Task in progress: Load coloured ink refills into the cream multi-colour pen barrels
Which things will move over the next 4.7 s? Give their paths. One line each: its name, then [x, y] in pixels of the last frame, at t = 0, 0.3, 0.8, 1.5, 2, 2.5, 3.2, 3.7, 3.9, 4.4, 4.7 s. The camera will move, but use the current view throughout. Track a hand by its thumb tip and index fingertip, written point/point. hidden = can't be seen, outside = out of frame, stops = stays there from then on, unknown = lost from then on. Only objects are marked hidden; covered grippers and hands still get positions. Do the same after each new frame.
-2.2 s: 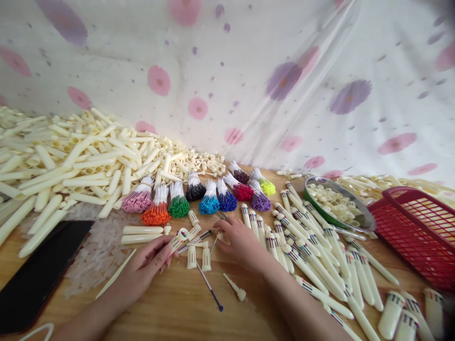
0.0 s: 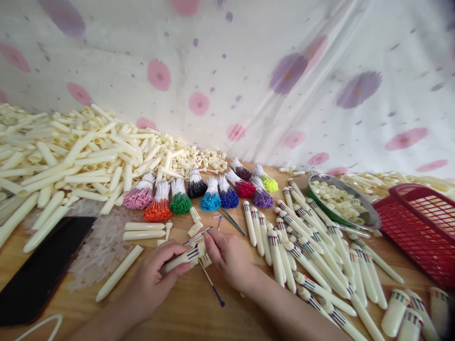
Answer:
cream pen with coloured sliders: [185, 258] [188, 252] [196, 244] [197, 247] [198, 253] [198, 251] [200, 251] [204, 250] [204, 251] [193, 249] [200, 253]
cream pen plunger cap: [203, 246] [207, 240] [213, 230] [208, 221] [208, 221] [209, 219] [211, 223] [215, 226] [214, 226] [202, 222] [210, 229]
right hand: [205, 236]/[208, 253] [203, 233]/[207, 252] [214, 220]/[223, 236] [212, 223]/[193, 231] [214, 224]/[195, 228] [224, 210]/[199, 224] [221, 213]/[194, 221] [217, 213]/[201, 228] [221, 212]/[201, 228] [201, 239]/[186, 224] [222, 213]/[186, 224]

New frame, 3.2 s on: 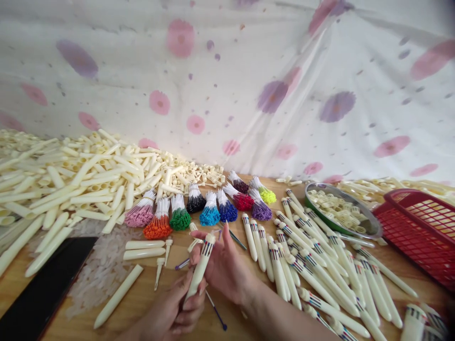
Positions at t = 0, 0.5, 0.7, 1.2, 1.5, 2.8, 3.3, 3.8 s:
cream pen with coloured sliders: [200, 268] [204, 268] [203, 268] [193, 266] [200, 271] [206, 281] hidden hidden
cream pen plunger cap: [210, 239] [214, 241] [213, 242] [201, 238] [210, 245] [218, 262] hidden hidden
left hand: [196, 266]/[199, 293] [197, 271]/[199, 296] [197, 271]/[197, 295] [191, 283]/[181, 299] [195, 289]/[185, 303] [207, 289]/[202, 299] [201, 292]/[204, 275] [214, 325]/[232, 298]
right hand: [219, 228]/[194, 237] [215, 229]/[200, 244] [219, 227]/[200, 244] [200, 255]/[186, 240] [220, 228]/[186, 241] [213, 242]/[222, 258] [262, 209]/[262, 201] [259, 224]/[254, 213]

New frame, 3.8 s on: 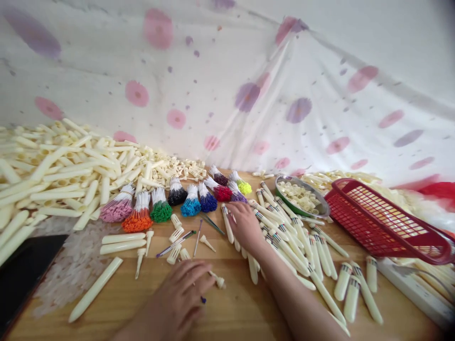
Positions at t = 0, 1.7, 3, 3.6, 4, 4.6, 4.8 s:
empty cream slotted pen barrel: hidden hidden [179, 262] [172, 288] [182, 276] [182, 268] [185, 271]
left hand: [194, 299]/[209, 274] [114, 206]/[115, 215] [185, 264]/[190, 269] [191, 272]/[192, 290] [189, 267]/[181, 295] [187, 271]/[183, 282] [191, 269]/[180, 294]
right hand: [235, 211]/[231, 201] [178, 241]/[174, 233] [188, 259]/[187, 256] [188, 253]/[197, 267] [191, 247]/[201, 265] [189, 243]/[204, 254] [189, 249]/[206, 259]

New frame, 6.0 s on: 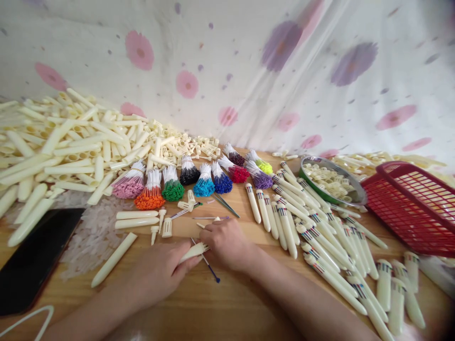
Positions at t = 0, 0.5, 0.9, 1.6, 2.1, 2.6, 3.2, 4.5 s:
empty cream slotted pen barrel: [193, 252] [192, 253] [196, 253] [201, 239] [200, 247] [203, 266] [203, 255] [200, 244]
left hand: [198, 254]/[187, 266] [197, 254]/[188, 267] [199, 254]/[192, 264] [202, 245]/[199, 258] [211, 246]/[198, 266] [205, 261]/[189, 289] [210, 257]/[197, 272] [210, 242]/[200, 257]
right hand: [204, 246]/[207, 245] [205, 244]/[204, 245] [208, 248]/[211, 251] [204, 232]/[207, 216] [203, 219]/[216, 235] [205, 239]/[227, 251] [207, 230]/[225, 247] [202, 213]/[215, 229]

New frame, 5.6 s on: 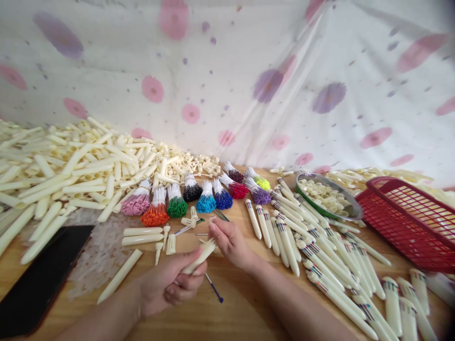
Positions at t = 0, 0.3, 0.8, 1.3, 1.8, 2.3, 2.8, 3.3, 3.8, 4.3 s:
empty cream slotted pen barrel: [200, 257] [202, 259] [206, 253] [202, 242] [201, 251] [203, 249] [204, 259] [199, 249] [196, 248] [195, 250]
left hand: [203, 248]/[194, 274] [206, 251]/[195, 280] [211, 254]/[197, 276] [200, 247]/[198, 251] [204, 254]/[199, 257] [207, 250]/[202, 256] [212, 248]/[202, 272] [199, 253]/[202, 252] [188, 254]/[190, 256] [202, 258]/[198, 265]
right hand: [210, 226]/[214, 242] [212, 222]/[213, 241] [208, 224]/[216, 242] [207, 221]/[209, 231] [204, 229]/[212, 249] [205, 225]/[216, 245] [205, 232]/[219, 249] [209, 257]/[209, 244] [209, 243]/[207, 244] [207, 240]/[209, 243]

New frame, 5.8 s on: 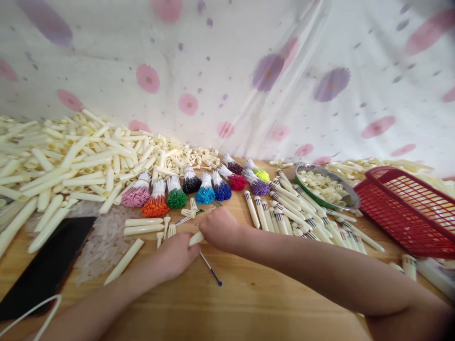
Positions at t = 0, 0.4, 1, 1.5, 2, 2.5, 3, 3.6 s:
empty cream slotted pen barrel: [196, 239] [192, 219] [197, 236] [198, 241] [203, 248] [195, 227] [194, 225] [191, 230]
left hand: [198, 246]/[196, 252] [192, 226]/[191, 227] [206, 238]/[199, 250] [216, 243]/[198, 255] [214, 256]/[192, 269] [199, 224]/[201, 238] [199, 230]/[196, 233] [195, 222]/[196, 239]
right hand: [206, 232]/[209, 234] [199, 214]/[202, 204] [195, 211]/[209, 225] [194, 214]/[208, 229] [193, 223]/[213, 234] [198, 202]/[206, 219] [201, 199]/[208, 215] [199, 204]/[207, 217]

